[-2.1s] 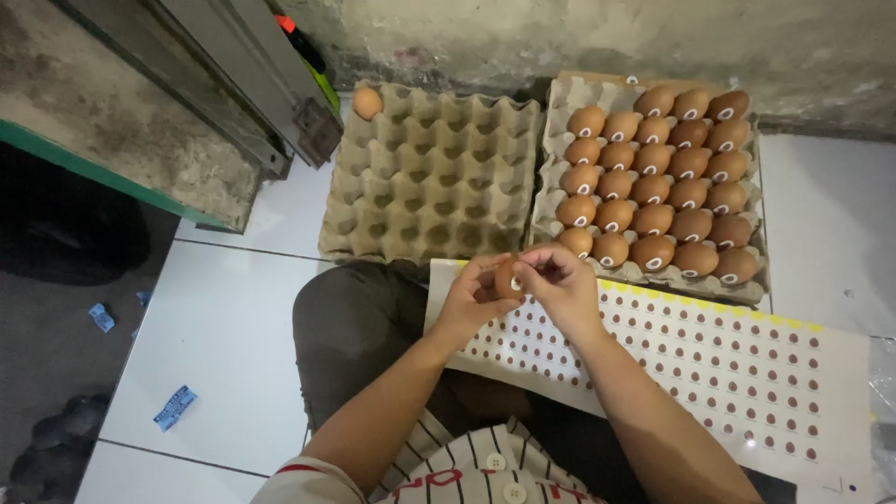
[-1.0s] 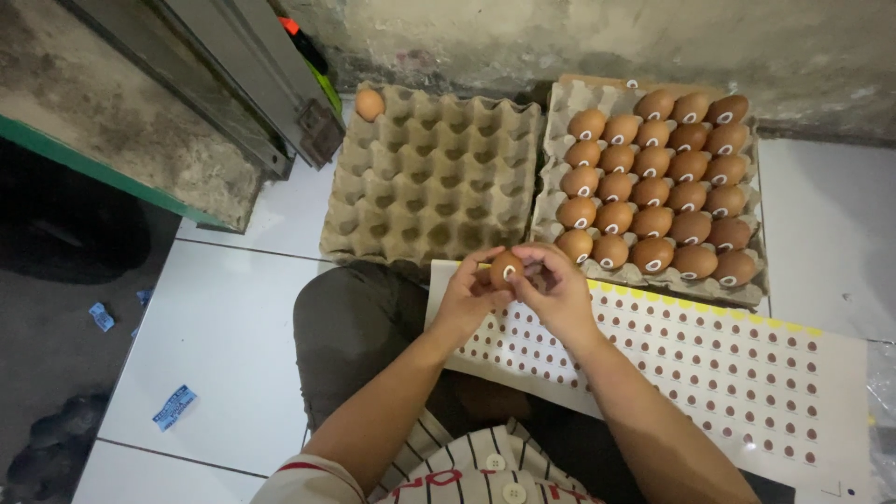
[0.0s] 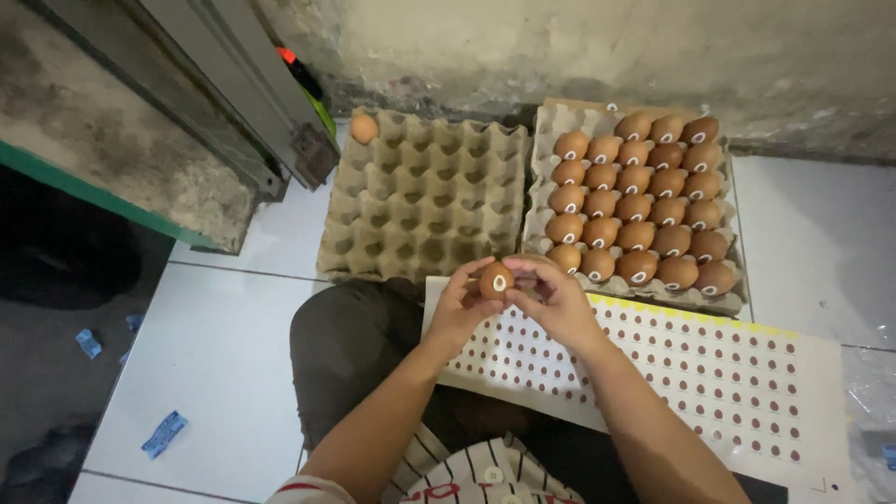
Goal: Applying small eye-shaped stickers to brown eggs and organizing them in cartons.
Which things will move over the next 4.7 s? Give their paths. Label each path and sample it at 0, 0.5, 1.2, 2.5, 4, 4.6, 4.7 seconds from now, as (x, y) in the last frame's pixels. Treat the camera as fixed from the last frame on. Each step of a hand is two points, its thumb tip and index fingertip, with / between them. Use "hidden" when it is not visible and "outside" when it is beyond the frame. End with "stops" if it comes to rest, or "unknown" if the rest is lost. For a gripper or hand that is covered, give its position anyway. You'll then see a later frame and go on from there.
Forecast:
brown egg: (496, 281) (527, 275) (601, 117) (600, 126) stops
small eye-shaped sticker: hidden hidden hidden hidden (532, 304) (527, 263) (527, 266)
left hand: (502, 307)/(489, 260) (510, 315)/(486, 254) (495, 297)/(495, 278) (515, 302)/(519, 277) (511, 295)/(512, 259) (394, 175)/(373, 134) (364, 152)/(360, 117)
right hand: (504, 298)/(506, 263) (549, 290)/(526, 256) (618, 133)/(609, 115) (532, 309)/(536, 294) (540, 309)/(536, 305) (539, 323)/(533, 270) (537, 325)/(531, 272)

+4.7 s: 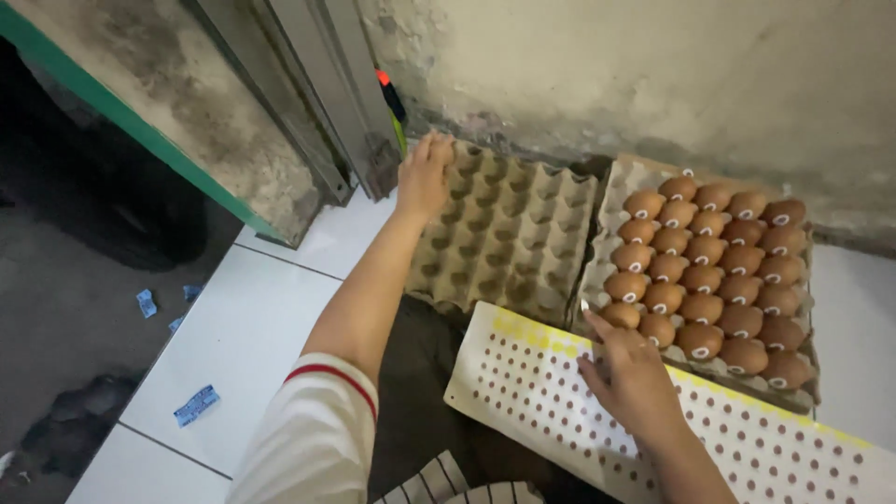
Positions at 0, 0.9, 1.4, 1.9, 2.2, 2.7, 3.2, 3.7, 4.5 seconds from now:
brown egg: (437, 144) (452, 151) (529, 266) (552, 297) (557, 303) stops
small eye-shaped sticker: (585, 305) (586, 305) (606, 296) (580, 313) (567, 308) (568, 315) (567, 312) stops
left hand: (444, 170)/(448, 138) (452, 166)/(446, 140) (507, 253)/(515, 251) (530, 285)/(546, 271) (537, 298)/(547, 277) (548, 304)/(554, 283) (548, 304)/(554, 283) (564, 321)/(558, 284) (559, 320)/(552, 286)
right hand: (584, 365)/(589, 312) (584, 363)/(590, 313) (603, 335)/(613, 302) (600, 329)/(597, 319) (576, 307)/(571, 302) (574, 316)/(570, 309) (575, 314)/(574, 310) (572, 316)/(572, 308) (576, 309)/(566, 303)

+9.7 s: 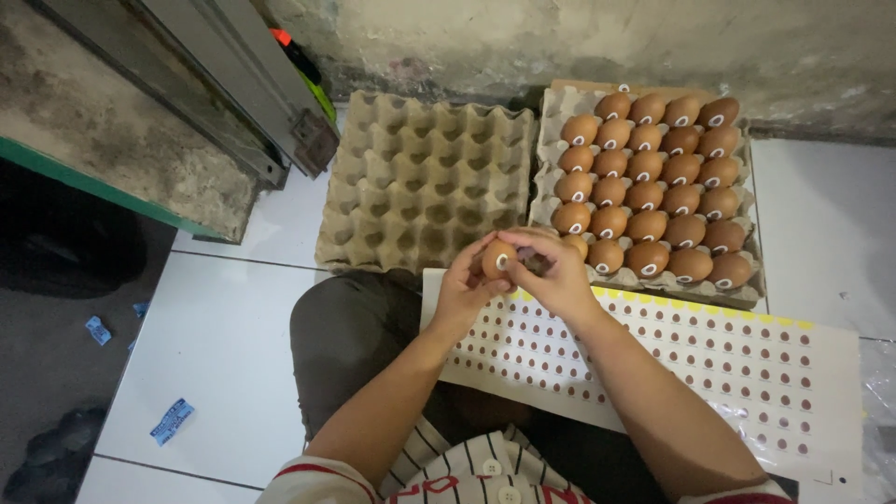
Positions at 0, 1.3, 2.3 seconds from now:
brown egg: (498, 259) (528, 245) (574, 98)
small eye-shaped sticker: (501, 260) (532, 251) hidden
left hand: (510, 285)/(494, 235) (518, 288)/(485, 222) (510, 302)/(517, 282)
right hand: (504, 268)/(499, 238) (544, 264)/(533, 219) (586, 93)/(579, 84)

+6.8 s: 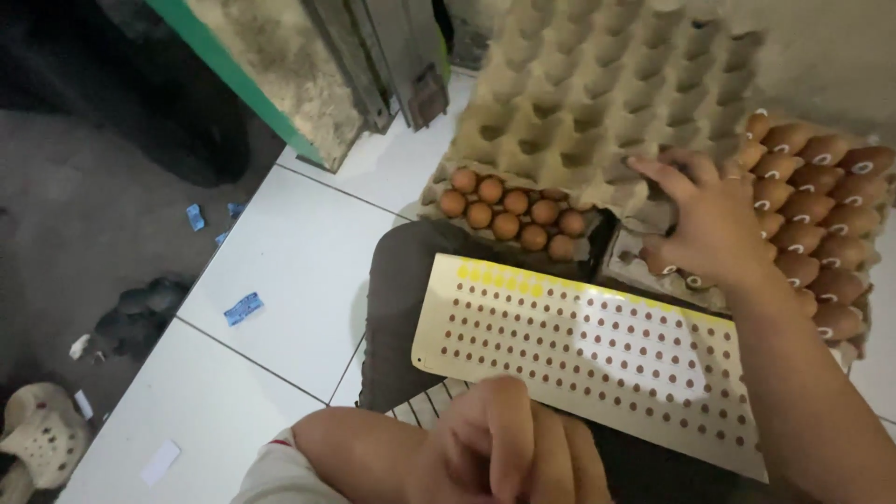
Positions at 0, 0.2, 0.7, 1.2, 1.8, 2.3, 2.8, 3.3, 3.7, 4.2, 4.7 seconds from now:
gray cardboard egg tray: (609, 98) (620, 106) (755, 155) (768, 202) (769, 221) (794, 223) (779, 218) (797, 217) (799, 171) (866, 204) (810, 202)
white sticker sheet: (591, 357) (591, 357) (640, 388) (620, 387) (611, 394) (623, 386) (594, 402) stops
left hand: outside/(504, 477) (505, 490)/(481, 440) (521, 351)/(527, 319) (528, 326)/(524, 289) (512, 321)/(523, 285) (532, 326)/(543, 272) (665, 260)/(665, 230) (648, 255)/(660, 234) (639, 115)/(630, 67) (712, 246)/(678, 190) (662, 230)/(652, 180)
right hand: (655, 259)/(635, 164) (664, 255)/(655, 165) (812, 311)/(789, 222) (819, 351)/(807, 268) (833, 365)/(807, 286) (878, 322)/outside (878, 263)/outside outside outside/(881, 266) (886, 269)/(842, 279) (816, 307)/(776, 314)

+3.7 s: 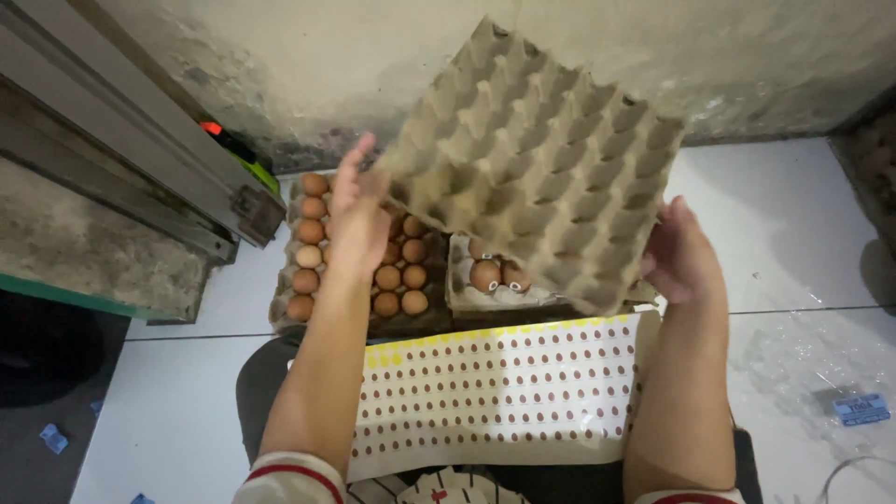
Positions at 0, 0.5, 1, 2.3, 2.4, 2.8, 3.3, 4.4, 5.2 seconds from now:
gray cardboard egg tray: (532, 165) (586, 172) (558, 182) (560, 202) (560, 204) (558, 191) (560, 184) (570, 172) (554, 207)
left hand: (388, 172)/(367, 137) (503, 246)/(470, 208) (475, 244)/(451, 206) (469, 268)/(455, 236) (472, 275)/(454, 239) (479, 267)/(458, 225) (493, 261)/(466, 221) (434, 219)/(431, 194) (461, 256)/(449, 230)
right hand: (685, 208)/(638, 205) (615, 216)/(613, 228) (600, 259)/(583, 275) (661, 270)/(663, 236) (657, 272)/(662, 238) (660, 244)/(662, 226) (659, 225)/(660, 222) (671, 236)/(661, 218) (700, 252)/(699, 236)

